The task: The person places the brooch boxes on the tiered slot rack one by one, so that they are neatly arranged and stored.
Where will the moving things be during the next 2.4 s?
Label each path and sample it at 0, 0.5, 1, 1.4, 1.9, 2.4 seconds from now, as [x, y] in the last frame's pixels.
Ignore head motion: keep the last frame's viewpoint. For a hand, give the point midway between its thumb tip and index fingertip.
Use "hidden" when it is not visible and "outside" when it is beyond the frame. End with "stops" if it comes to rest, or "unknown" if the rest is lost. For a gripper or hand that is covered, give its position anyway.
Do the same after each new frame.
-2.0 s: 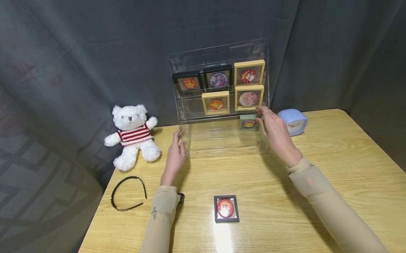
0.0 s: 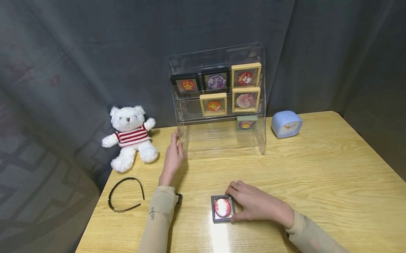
black brooch box with red badge: [223, 209] [222, 200] [222, 194] [223, 177] [227, 142] [224, 125]
right hand: [230, 211] [228, 196] [229, 188] [231, 173] [237, 138] [233, 122]

